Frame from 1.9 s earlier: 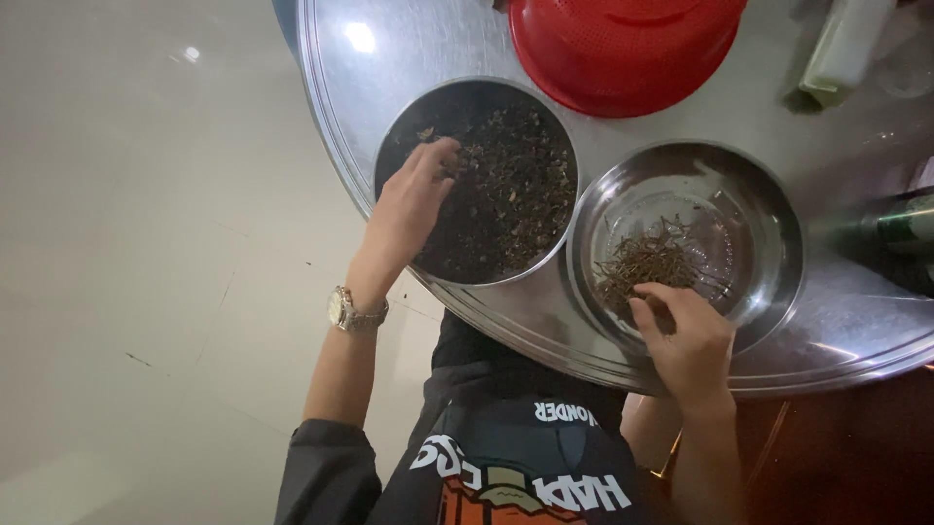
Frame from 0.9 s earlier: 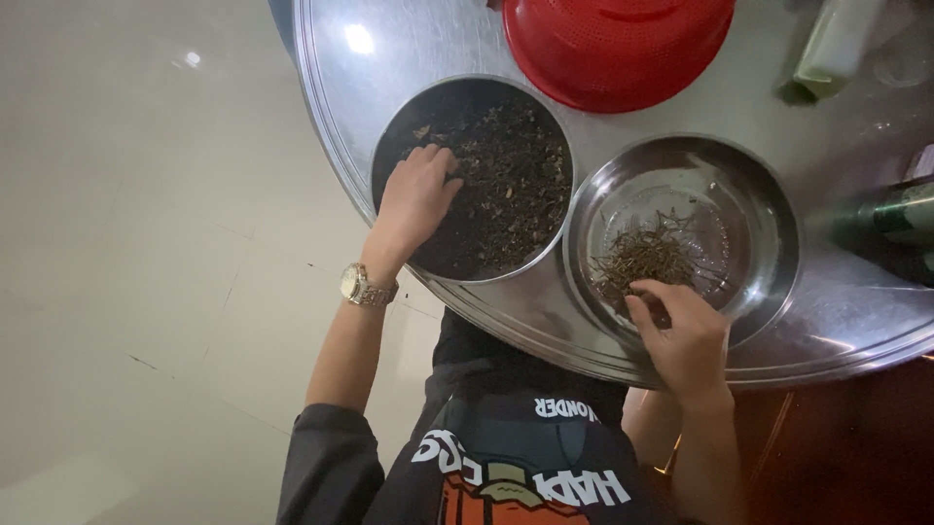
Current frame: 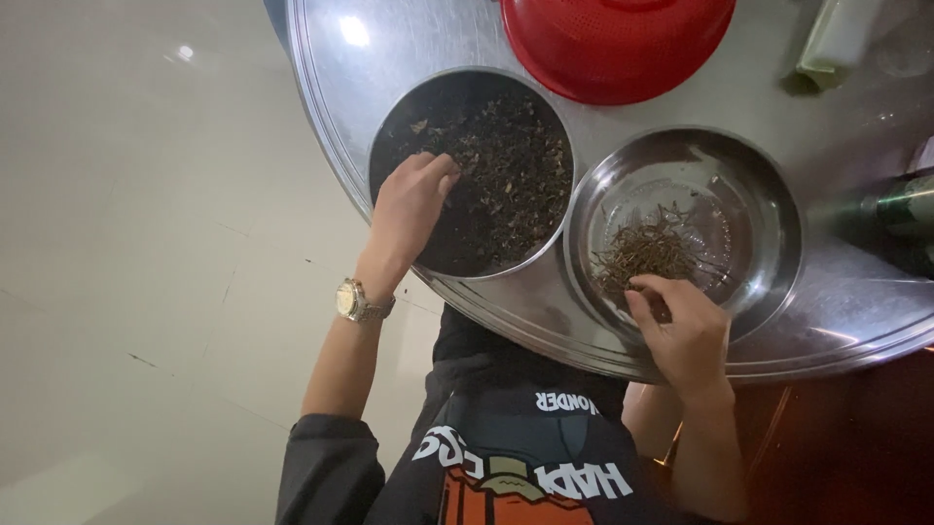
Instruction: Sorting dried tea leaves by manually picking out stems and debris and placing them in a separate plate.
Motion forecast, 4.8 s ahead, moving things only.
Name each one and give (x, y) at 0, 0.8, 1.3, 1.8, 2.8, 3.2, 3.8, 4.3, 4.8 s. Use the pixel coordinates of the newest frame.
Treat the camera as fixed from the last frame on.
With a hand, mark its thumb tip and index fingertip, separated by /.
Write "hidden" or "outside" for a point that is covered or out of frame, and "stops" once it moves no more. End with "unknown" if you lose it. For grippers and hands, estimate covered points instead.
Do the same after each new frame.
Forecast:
left hand: (451, 177)/(453, 177) (449, 188)/(452, 179) (454, 202)/(452, 193) (440, 207)/(444, 200) (489, 240)/(495, 232) (495, 243)/(501, 234) (609, 272)/(629, 260) (542, 241)/(541, 225) (440, 226)/(434, 214)
right hand: (627, 289)/(633, 282) (624, 289)/(631, 282) (622, 289)/(630, 283) (617, 290)/(620, 282) (502, 242)/(509, 228) (514, 239)/(518, 236) (672, 271)/(674, 274) (661, 275)/(670, 277) (646, 275)/(651, 276)

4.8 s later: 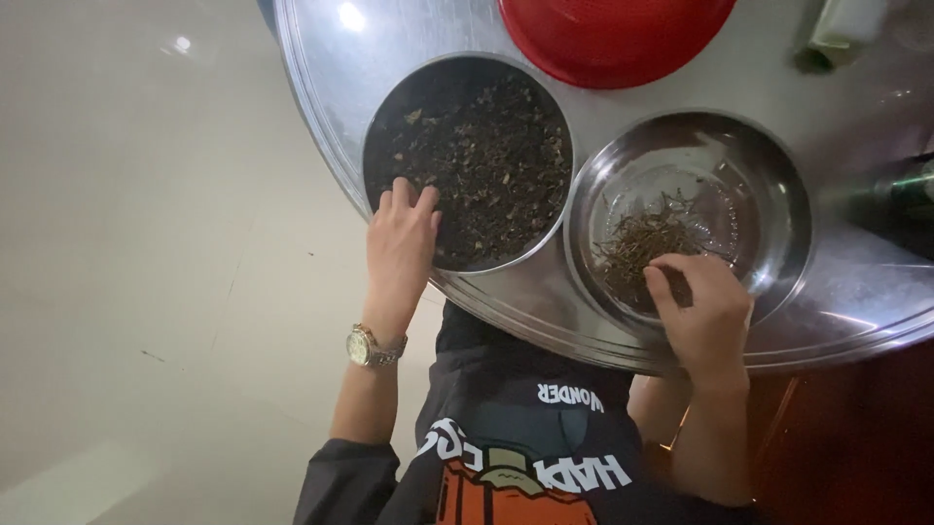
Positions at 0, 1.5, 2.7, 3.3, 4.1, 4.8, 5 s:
left hand: (436, 219)/(429, 207) (606, 277)/(604, 275) (451, 192)/(455, 176) (446, 193)/(449, 179) (582, 275)/(580, 271) (444, 175)/(435, 168) (440, 171)/(436, 168)
right hand: (648, 264)/(653, 265) (617, 268)/(622, 267) (646, 295)/(653, 281) (633, 294)/(639, 280) (627, 275)/(631, 273) (636, 286)/(645, 279) (637, 286)/(642, 280)

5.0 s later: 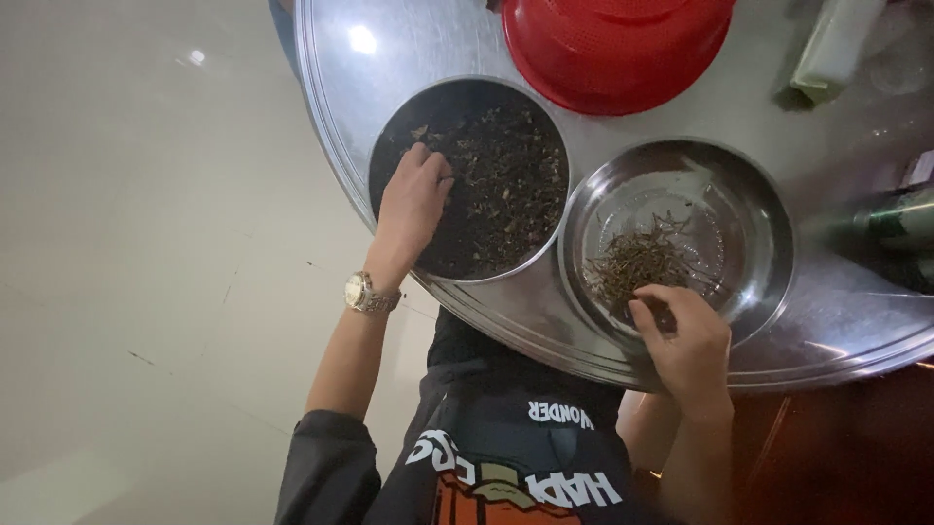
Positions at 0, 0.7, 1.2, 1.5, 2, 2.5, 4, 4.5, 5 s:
left hand: (446, 182)/(443, 179) (543, 278)/(537, 280) (613, 299)/(626, 293) (512, 269)/(507, 238) (456, 231)/(452, 186) (450, 179)/(459, 164) (522, 241)/(542, 217) (508, 236)/(528, 227) (470, 182)/(469, 161)
right hand: (631, 299)/(637, 293) (598, 300)/(607, 285) (646, 292)/(650, 294) (635, 296)/(640, 290) stops

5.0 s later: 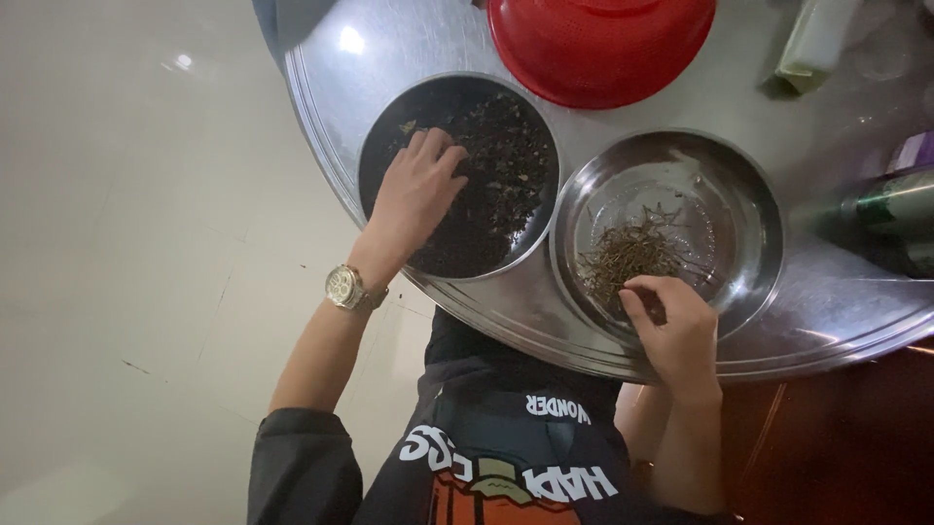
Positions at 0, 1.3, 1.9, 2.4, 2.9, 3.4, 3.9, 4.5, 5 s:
left hand: (460, 179)/(458, 158) (465, 197)/(465, 184) (488, 218)/(493, 215) (622, 290)/(625, 284) (607, 289)/(614, 285) (470, 197)/(460, 189) (455, 199)/(446, 192) (450, 187)/(442, 189) (430, 190)/(439, 179)
right hand: (622, 290)/(627, 285) (618, 292)/(624, 288) (619, 289)/(624, 285) (640, 285)/(635, 282) (638, 286)/(636, 286) (638, 294)/(651, 291) (634, 297)/(643, 292) (628, 293)/(634, 288) (617, 290)/(626, 289)

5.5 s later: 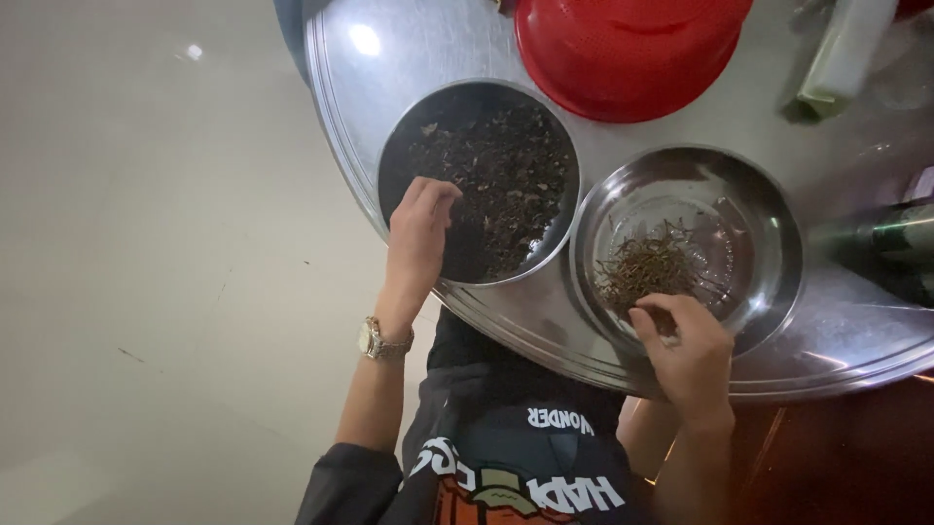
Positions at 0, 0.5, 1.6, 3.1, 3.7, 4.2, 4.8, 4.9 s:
left hand: (442, 199)/(458, 194) (519, 225)/(525, 220) (480, 212)/(466, 200) (422, 184)/(416, 169) (441, 196)/(438, 196) (442, 201)/(442, 197) (453, 201)/(446, 198) (456, 192)/(455, 192)
right hand: (631, 305)/(637, 302) (634, 306)/(641, 301) (654, 302)/(662, 296) (638, 295)/(643, 294) (634, 302)/(640, 297) stops

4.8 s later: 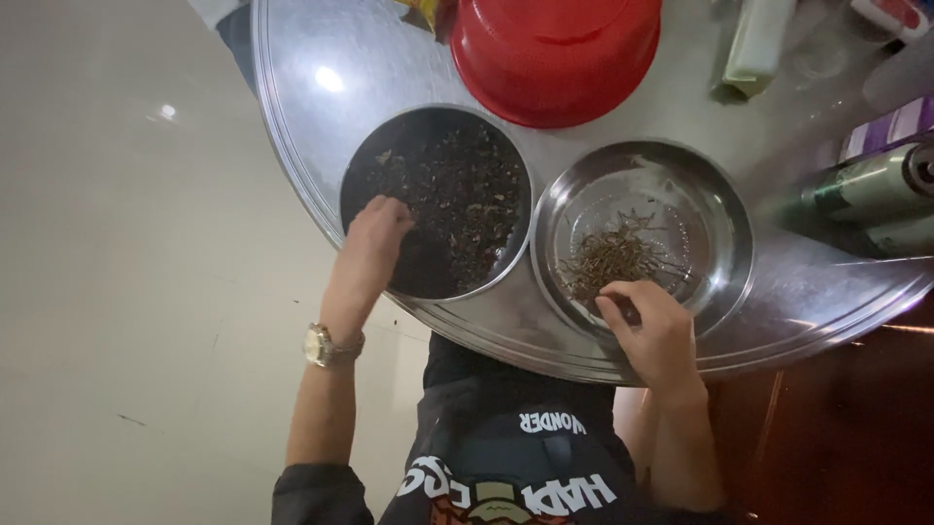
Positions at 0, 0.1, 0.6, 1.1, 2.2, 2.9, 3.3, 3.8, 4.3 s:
dark dried tea leaves: (445, 201) (445, 201) (445, 201) (445, 201) (445, 201) (427, 206) stops
left hand: (412, 224)/(406, 222) (413, 215)/(413, 216) (423, 211)/(427, 208) (604, 283)/(612, 288) (579, 289)/(577, 282) (442, 282)/(412, 253) (442, 276)/(409, 244) (427, 246)/(381, 216) (390, 227)/(372, 202)
right hand: (595, 296)/(598, 295) (595, 297)/(600, 295) (593, 296)/(599, 292) (602, 294)/(611, 286) (652, 286)/(659, 280) (435, 242)/(404, 170) (440, 229)/(408, 194) (422, 217)/(402, 192) (441, 253)/(415, 188)

